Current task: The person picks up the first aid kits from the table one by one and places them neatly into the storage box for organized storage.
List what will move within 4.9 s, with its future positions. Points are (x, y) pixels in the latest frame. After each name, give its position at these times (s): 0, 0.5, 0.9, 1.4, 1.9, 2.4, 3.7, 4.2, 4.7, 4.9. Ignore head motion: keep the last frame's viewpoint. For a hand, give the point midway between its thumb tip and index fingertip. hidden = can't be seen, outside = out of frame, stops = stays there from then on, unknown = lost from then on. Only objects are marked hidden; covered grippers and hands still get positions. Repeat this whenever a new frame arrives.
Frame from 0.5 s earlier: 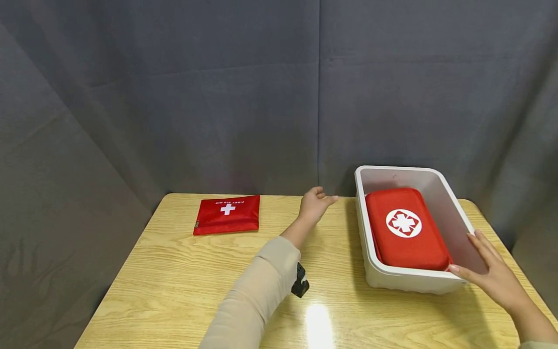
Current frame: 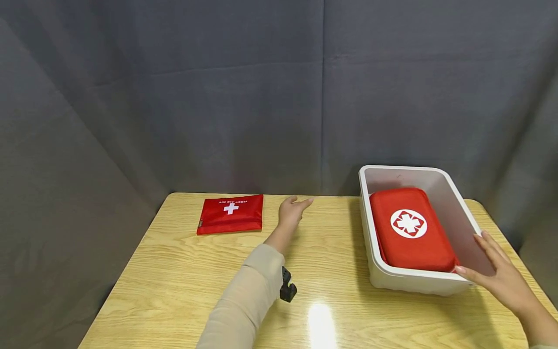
flat red first aid pouch with white cross: (231, 214) (231, 214) (231, 214) (231, 214) (231, 214) (231, 214) (228, 215) (228, 212) (252, 201) (264, 198)
left hand: (303, 196) (274, 206) (259, 215) (248, 222) (249, 223) (250, 221) (231, 226) (229, 222) (248, 211) (258, 208)

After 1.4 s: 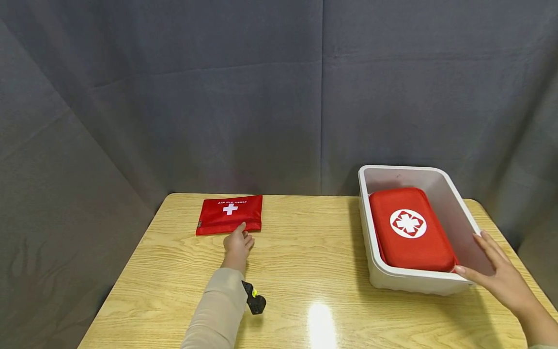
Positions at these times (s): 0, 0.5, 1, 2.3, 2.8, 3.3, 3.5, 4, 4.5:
flat red first aid pouch with white cross: (230, 214) (230, 214) (230, 214) (227, 216) (228, 212) (251, 202) (263, 198) (295, 198) (327, 197)
left hand: (247, 222) (248, 224) (249, 222) (230, 227) (228, 222) (248, 212) (257, 209) (284, 207) (307, 205)

